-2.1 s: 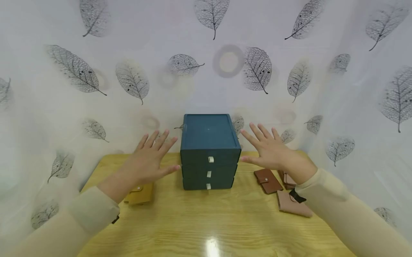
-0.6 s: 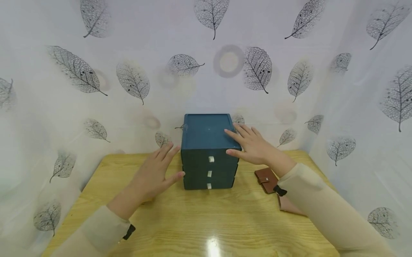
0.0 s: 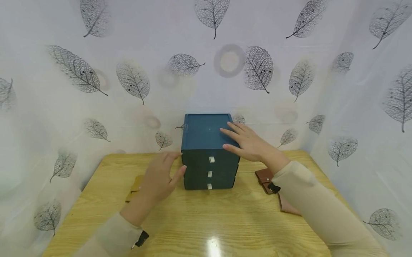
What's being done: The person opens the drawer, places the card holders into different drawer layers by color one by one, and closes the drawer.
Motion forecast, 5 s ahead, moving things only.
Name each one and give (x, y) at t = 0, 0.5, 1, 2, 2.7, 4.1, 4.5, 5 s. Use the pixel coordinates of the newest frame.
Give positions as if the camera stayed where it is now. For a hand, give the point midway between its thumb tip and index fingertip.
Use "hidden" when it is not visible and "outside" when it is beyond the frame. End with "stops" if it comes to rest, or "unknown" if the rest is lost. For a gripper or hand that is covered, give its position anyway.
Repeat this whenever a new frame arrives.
blue drawer with white pull tab: (211, 157) (211, 157) (211, 157) (211, 157) (211, 156) (213, 163) (213, 164) (214, 167)
left hand: (184, 161) (193, 165) (202, 165) (212, 162) (216, 162) (217, 173) (217, 177) (218, 182)

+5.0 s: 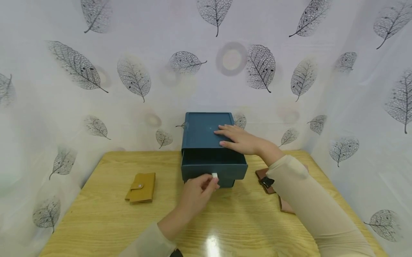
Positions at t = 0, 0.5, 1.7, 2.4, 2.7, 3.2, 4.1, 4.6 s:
left hand: (219, 181) (218, 187) (219, 194) (215, 201) (210, 203) (195, 204) (165, 184) (153, 178)

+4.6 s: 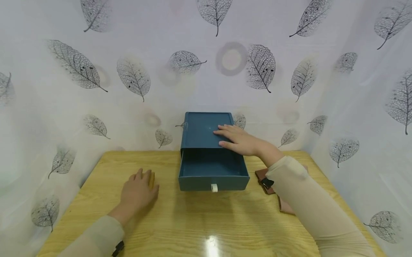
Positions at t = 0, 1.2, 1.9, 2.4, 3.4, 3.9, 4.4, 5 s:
yellow card holder: hidden (148, 183) (153, 174) (157, 165) (173, 149) (184, 147) (197, 151) (207, 155)
left hand: (153, 178) (150, 181) (155, 171) (160, 161) (177, 146) (190, 146) (201, 152) (211, 157)

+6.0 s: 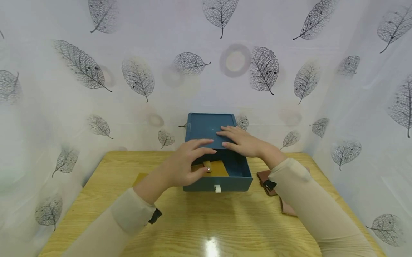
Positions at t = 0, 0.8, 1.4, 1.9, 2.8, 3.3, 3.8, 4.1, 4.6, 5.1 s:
yellow card holder: (140, 179) (140, 179) (140, 179) (140, 179) (140, 179) (140, 179) (152, 183) stops
left hand: (212, 161) (193, 160) (177, 158) (162, 160) (149, 167) (150, 172) (148, 178) (148, 179) stops

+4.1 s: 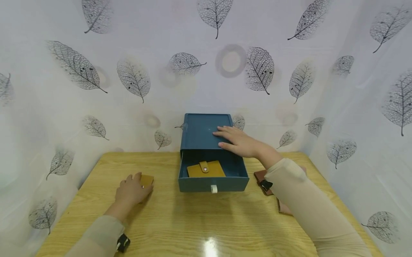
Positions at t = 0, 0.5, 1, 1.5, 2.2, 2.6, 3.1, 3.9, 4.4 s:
yellow card holder: (145, 183) (146, 184) (146, 184) (146, 184) (145, 181) (145, 176) (150, 173) (154, 165) (156, 161)
left hand: (144, 180) (145, 182) (145, 183) (145, 184) (145, 179) (145, 175) (150, 170) (155, 161) (158, 157)

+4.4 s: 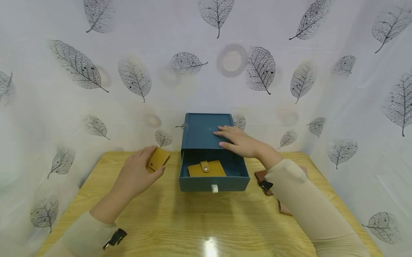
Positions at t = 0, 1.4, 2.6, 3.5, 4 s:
yellow card holder: (157, 161) (184, 150) (210, 153) (209, 166) (209, 166)
left hand: (159, 157) (188, 146) (214, 154) (214, 156) (208, 157)

